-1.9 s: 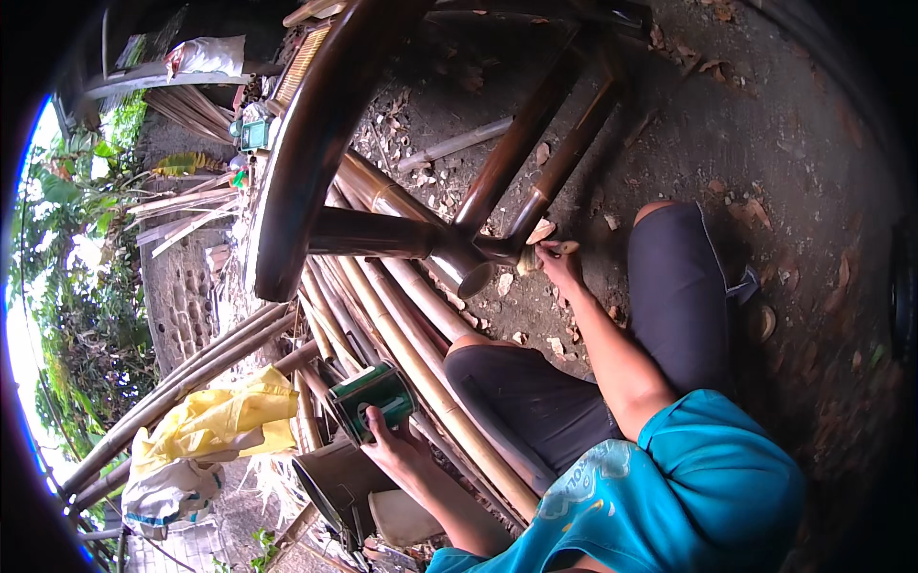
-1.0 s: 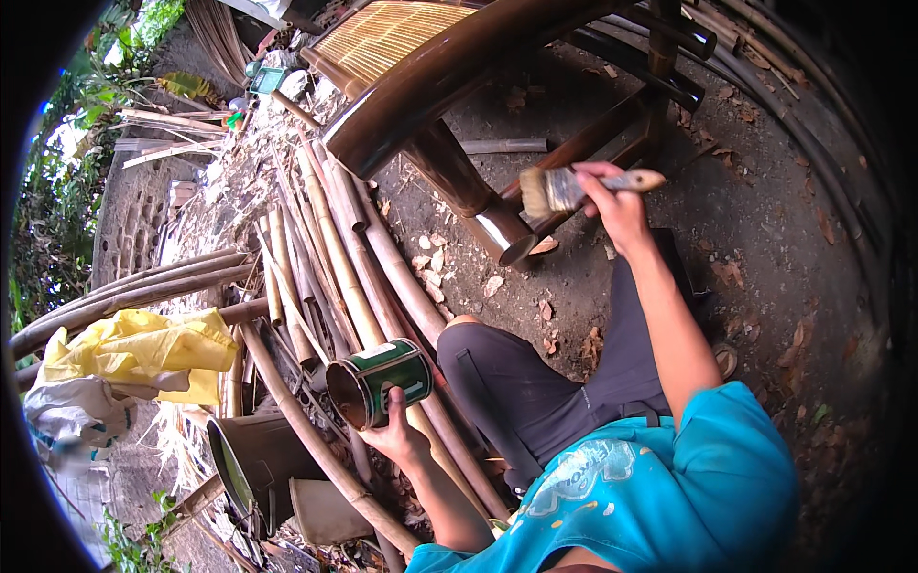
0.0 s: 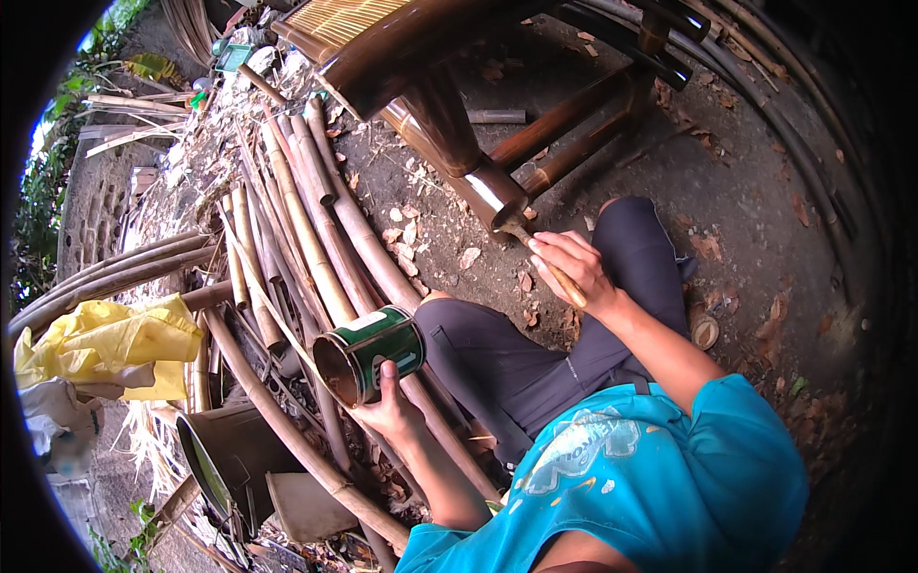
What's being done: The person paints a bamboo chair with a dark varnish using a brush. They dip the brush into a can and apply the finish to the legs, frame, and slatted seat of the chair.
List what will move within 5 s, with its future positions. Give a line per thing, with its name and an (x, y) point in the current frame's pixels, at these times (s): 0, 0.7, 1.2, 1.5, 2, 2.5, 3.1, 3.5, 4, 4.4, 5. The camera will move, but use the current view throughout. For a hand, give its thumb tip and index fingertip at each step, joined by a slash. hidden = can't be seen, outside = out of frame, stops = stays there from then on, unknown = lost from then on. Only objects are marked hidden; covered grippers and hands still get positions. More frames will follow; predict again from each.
green varnish can: (367, 355) (380, 336) (403, 306) (444, 280) (506, 257) (543, 267) (551, 270) (560, 269) (551, 265) (494, 274) (369, 280)
wooden-handled paintbrush: (542, 254) (559, 229) (715, 105) (722, 63) (666, 108) (550, 265) (572, 259) (583, 264) (620, 222) (694, 160) (663, 49)
left hand: (385, 362)/(338, 352) (403, 344)/(351, 334) (433, 314)/(381, 295) (474, 302)/(411, 275) (551, 286)/(476, 239) (572, 302)/(521, 249) (579, 303)/(526, 252) (587, 302)/(535, 250) (582, 294)/(528, 247) (535, 308)/(476, 254) (395, 287)/(339, 282)
right hand: (538, 258)/(533, 243) (552, 238)/(554, 220) (721, 97)/(719, 94) (723, 54)/(720, 53) (673, 92)/(662, 94) (548, 274)/(557, 264) (562, 276)/(560, 258) (580, 269)/(574, 254) (643, 206)/(628, 205) (736, 179)/(714, 174) (682, 47)/(675, 47)

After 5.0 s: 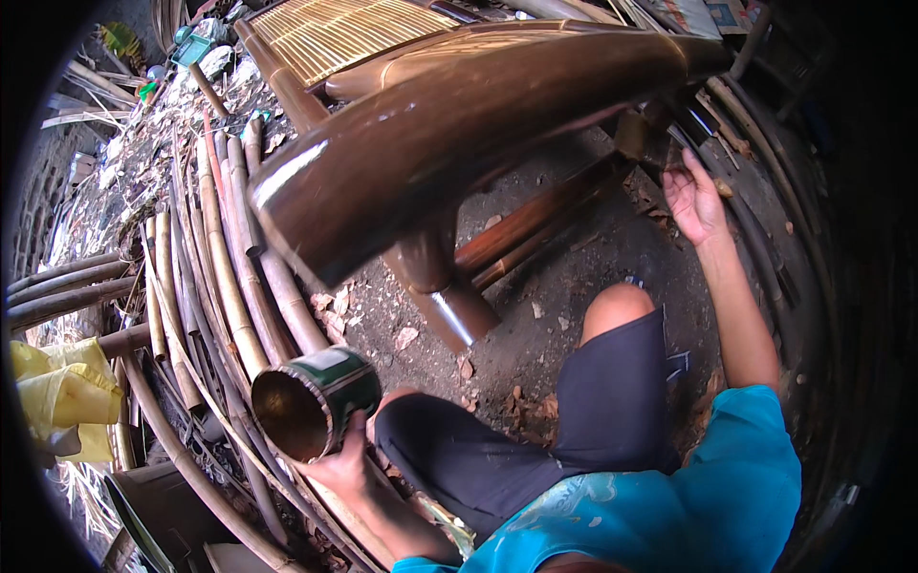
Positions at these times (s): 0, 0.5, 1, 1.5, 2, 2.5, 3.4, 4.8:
green varnish can: (316, 403) (278, 454) (349, 488) (373, 450) (411, 455) (443, 469) (461, 462) (463, 462)
wooden-handled paintbrush: (666, 152) hidden hidden hidden (519, 72) (572, 104) hidden (635, 204)
left hand: (347, 414)/(280, 402) (316, 438)/(266, 454) (368, 474)/(322, 511) (395, 442)/(351, 464) (427, 446)/(390, 474) (459, 461)/(425, 486) (480, 453)/(442, 489) (482, 454)/(445, 478)
right hand: (688, 155)/(678, 152) (620, 91)/(617, 82) (622, 107)/(614, 95) (616, 116)/(605, 104) (527, 78)/(523, 74) (584, 118)/(573, 104) (482, 64)/(485, 62) (658, 208)/(652, 200)

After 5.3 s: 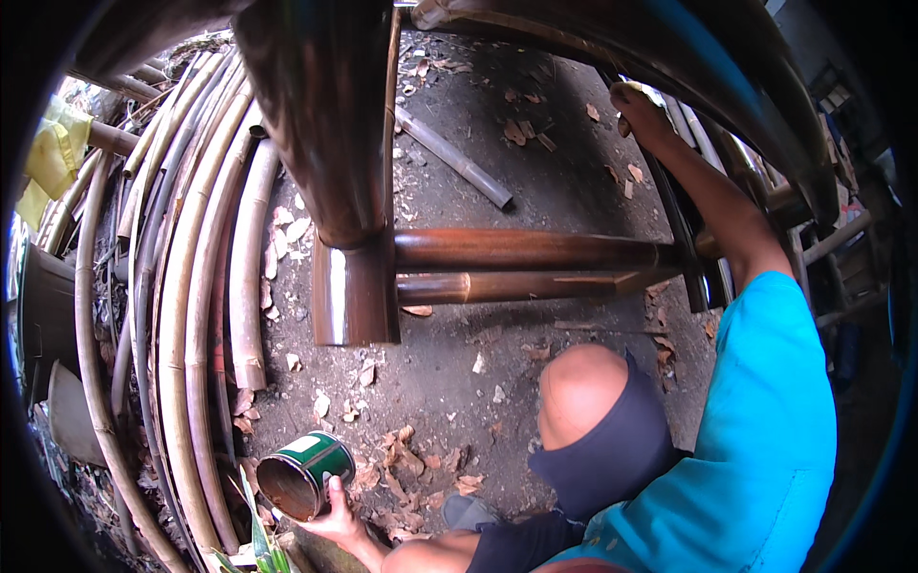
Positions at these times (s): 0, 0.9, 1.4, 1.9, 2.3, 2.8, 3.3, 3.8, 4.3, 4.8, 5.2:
green varnish can: (306, 476) (306, 473) (307, 488) (311, 490) (315, 474) (319, 487) (323, 474) (316, 481) (326, 471) stops
wooden-handled paintbrush: (624, 115) (639, 208) (683, 187) (594, 98) (710, 237) (643, 117) (564, 106) (577, 97) hidden hidden hidden
left hand: (326, 478)/(279, 481) (336, 477)/(275, 480) (336, 493)/(289, 488) (335, 498)/(287, 497) (346, 483)/(300, 476) (349, 494)/(299, 490) (355, 480)/(302, 479) (344, 488)/(301, 483) (354, 478)/(304, 473) (355, 486)/(304, 481) (349, 484)/(294, 481)
right hand: (614, 99)/(611, 98) (661, 208)/(657, 204) (697, 190)/(674, 157) (620, 92)/(618, 78) (718, 159)/(722, 124) (660, 124)/(648, 92) (587, 92)/(583, 85) (583, 95)/(573, 78) (686, 119)/(680, 88) (669, 107)/(669, 76) (675, 115)/(672, 88)

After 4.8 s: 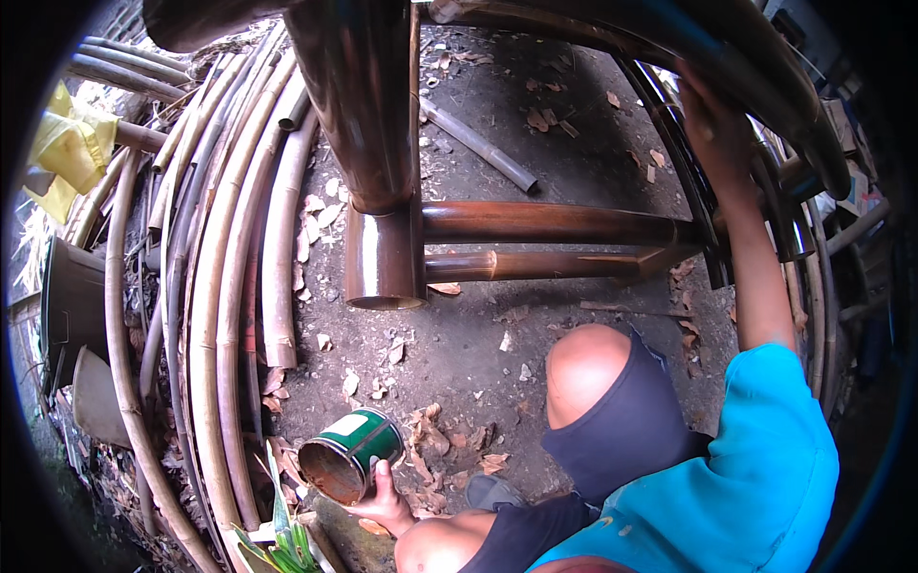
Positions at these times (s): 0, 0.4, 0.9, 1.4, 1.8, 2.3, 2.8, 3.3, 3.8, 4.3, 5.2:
green varnish can: (350, 454) (347, 451) (343, 460) (348, 453) (351, 454) (346, 451) (346, 439) (272, 400) (266, 358) (215, 364) hidden
wooden-handled paintbrush: hidden hidden (618, 112) (693, 165) (685, 143) (690, 177) (751, 155) (719, 176) (811, 265) (842, 250) (887, 352)
left hand: (380, 462)/(330, 458) (374, 460)/(320, 458) (370, 465)/(320, 466) (376, 459)/(327, 458) (376, 465)/(328, 461) (371, 458)/(325, 454) (366, 447)/(327, 443) (302, 410)/(247, 395) (290, 377)/(240, 353) (235, 383)/(181, 354) unknown
right hand: (668, 85)/(665, 55) (677, 92)/(670, 67) (618, 114)/(610, 98) (705, 154)/(704, 152) (691, 136)/(693, 132) (720, 171)/(721, 170) (748, 197)/(748, 192) (738, 179)/(732, 155) (803, 260)/(802, 252) (840, 234)/(836, 231) (890, 320)/(879, 332)

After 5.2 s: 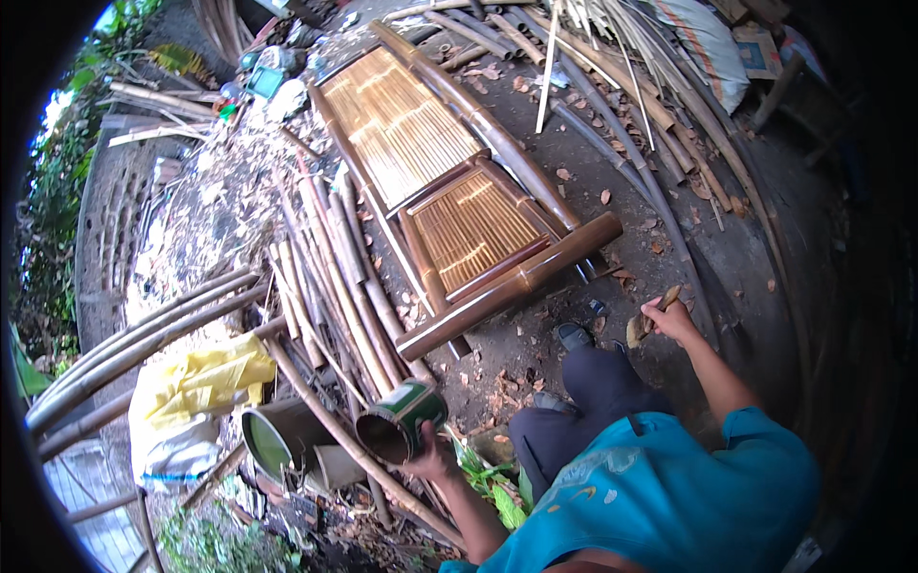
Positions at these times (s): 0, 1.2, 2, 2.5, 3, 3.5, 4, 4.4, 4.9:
green varnish can: (400, 421) (504, 424) (539, 418) (704, 366) (758, 370) (710, 313) (586, 284) (574, 316) (595, 263)
wooden-handled paintbrush: (651, 318) (506, 436) (568, 469) (755, 408) (805, 373) (772, 244) (637, 143) (572, 208) (499, 147)
left hand: (429, 421)/(381, 424) (535, 451)/(473, 410) (560, 447)/(517, 388) (699, 410)/(691, 340) (751, 408)/(747, 343) (734, 337)/(685, 294) (623, 274)/(546, 301) (599, 292)/(560, 349) (611, 240)/(597, 284)
right hand: (646, 305)/(647, 307) (502, 451)/(502, 437) (547, 483)/(546, 459) (744, 420)/(741, 397) (801, 378)/(796, 363) (792, 229)/(775, 227) (639, 132)/(627, 132) (569, 203)/(564, 204) (508, 148)/(505, 152)

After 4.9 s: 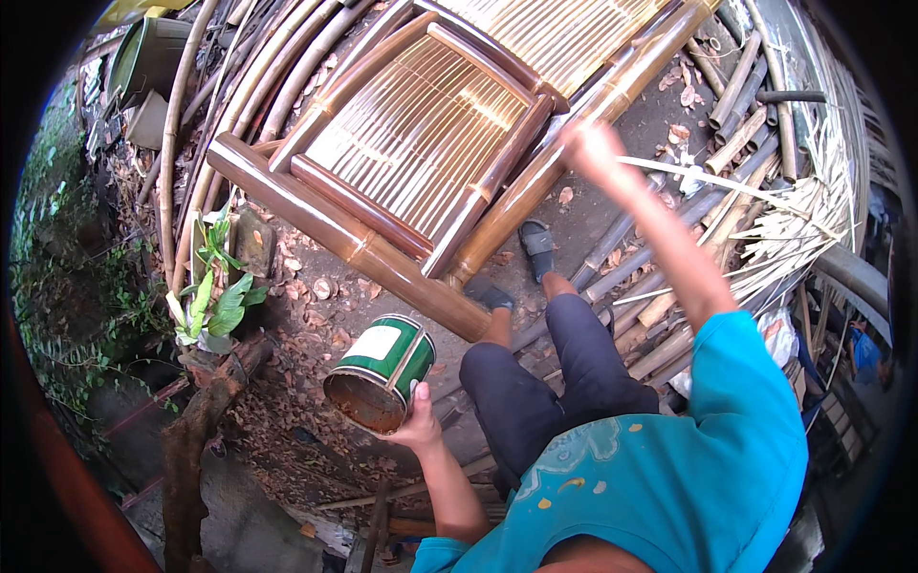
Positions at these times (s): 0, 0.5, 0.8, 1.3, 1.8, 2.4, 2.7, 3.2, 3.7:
green varnish can: (380, 372) (363, 392) (360, 397) (400, 336) (459, 195) (461, 209) (438, 302) (469, 330) (506, 312)
wooden-handled paintbrush: (564, 132) (600, 128) (493, 254) (629, 62) (671, 30) (660, 36) (499, 210) (578, 72) (527, 168)
left hand: (414, 386)/(354, 386) (400, 402)/(341, 402) (401, 404)/(334, 408) (443, 344)/(371, 355) (508, 198)/(427, 215) (510, 208)/(436, 228) (484, 291)/(423, 319) (508, 323)/(460, 352) (541, 293)/(493, 339)
right hand: (564, 146)/(559, 141) (566, 136)/(575, 138) (485, 258)/(483, 249) (623, 64)/(626, 58) (667, 34)/(663, 32) (659, 41)/(658, 37) (500, 209)/(500, 204) (567, 80)/(573, 75) (516, 164)/(524, 175)

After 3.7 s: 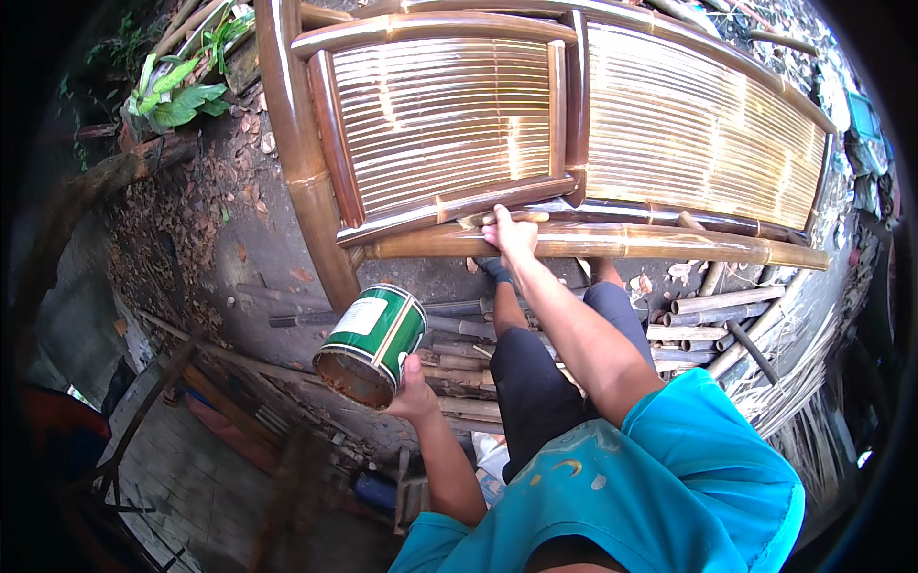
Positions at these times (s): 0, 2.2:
green varnish can: (370, 345) (439, 363)
wooden-handled paintbrush: (502, 218) (564, 206)
left hand: (405, 357)/(346, 353) (480, 376)/(421, 380)
right hand: (498, 208)/(495, 219) (573, 209)/(564, 207)

